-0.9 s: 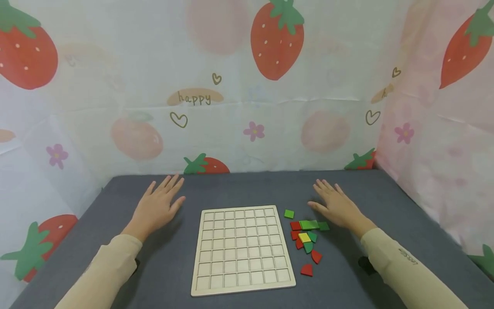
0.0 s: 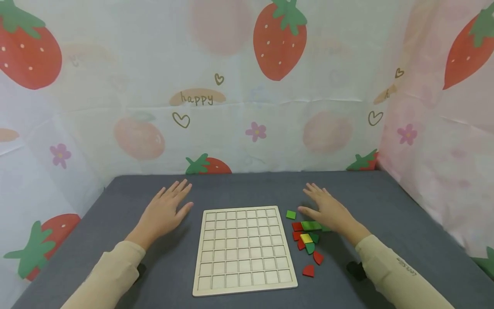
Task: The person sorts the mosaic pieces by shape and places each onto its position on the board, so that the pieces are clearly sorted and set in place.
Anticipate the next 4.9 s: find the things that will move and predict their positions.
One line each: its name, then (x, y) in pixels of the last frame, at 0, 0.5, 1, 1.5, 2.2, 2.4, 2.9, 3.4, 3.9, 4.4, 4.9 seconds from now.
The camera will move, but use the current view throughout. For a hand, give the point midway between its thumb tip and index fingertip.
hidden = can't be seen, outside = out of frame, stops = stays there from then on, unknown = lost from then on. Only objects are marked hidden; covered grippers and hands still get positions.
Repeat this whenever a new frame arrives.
left hand: (192, 192) (195, 196) (193, 197) (194, 199) (196, 211) (197, 214) (202, 223) (203, 230) stops
right hand: (295, 197) (290, 196) (287, 192) (284, 191) (282, 192) (283, 194) (282, 199) (284, 203) (285, 207) stops

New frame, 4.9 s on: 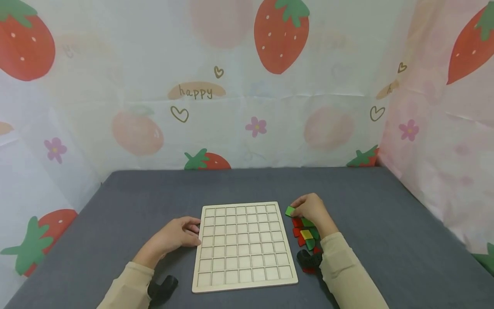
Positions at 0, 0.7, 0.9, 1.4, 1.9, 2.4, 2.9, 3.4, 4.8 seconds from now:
green square tile: (290, 211) (288, 210) (288, 210) (287, 210) (285, 210) (281, 211) (278, 212) (266, 215) (242, 220)
right hand: (285, 207) (284, 204) (284, 204) (283, 203) (281, 203) (278, 204) (274, 205) (264, 208) (241, 212)

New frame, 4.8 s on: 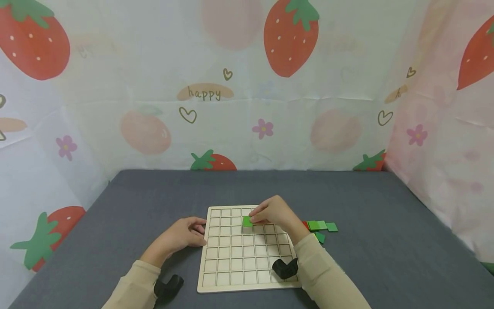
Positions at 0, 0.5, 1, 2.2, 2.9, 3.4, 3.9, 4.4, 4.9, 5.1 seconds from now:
green square tile: (248, 221) (238, 223) (231, 224) (219, 227) (216, 229) stops
right hand: (247, 213) (238, 214) (232, 216) (220, 218) (217, 220) (216, 220) (215, 221) (215, 222) (222, 218) (227, 218)

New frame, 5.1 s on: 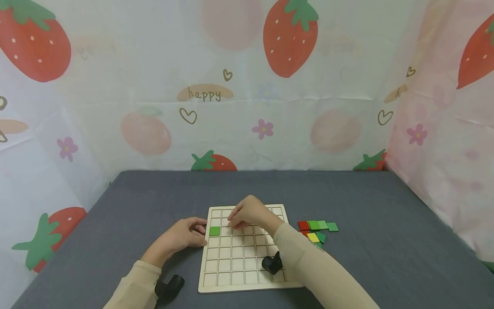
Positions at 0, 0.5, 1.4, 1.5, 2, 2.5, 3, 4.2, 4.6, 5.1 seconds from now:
right hand: (227, 218) (241, 215) (265, 211) (268, 211) (280, 210) (290, 210) (298, 212) (309, 219) stops

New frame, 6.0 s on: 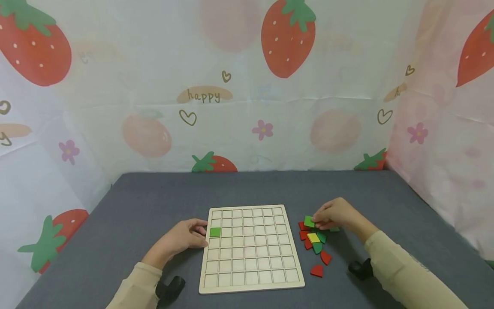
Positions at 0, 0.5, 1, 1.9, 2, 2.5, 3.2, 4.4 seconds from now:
green square tile: (310, 221) (297, 221) (287, 221) (269, 221) (265, 221) (257, 223) (249, 224) (230, 226)
right hand: (304, 215) (292, 214) (284, 214) (267, 213) (263, 214) (255, 215) (247, 217) (230, 219)

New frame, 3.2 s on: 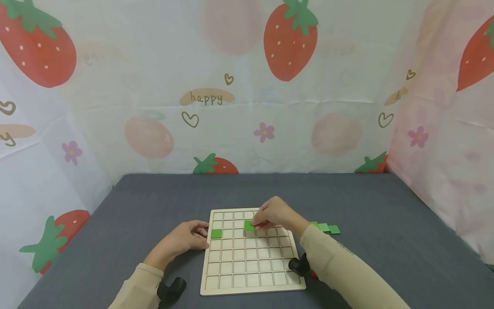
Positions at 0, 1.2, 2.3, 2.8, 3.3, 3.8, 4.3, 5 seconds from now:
green square tile: (250, 226) (231, 228) (228, 233) stops
right hand: (248, 218) (231, 220) (228, 224) (228, 225) (228, 226) (231, 224) (243, 221) (261, 218)

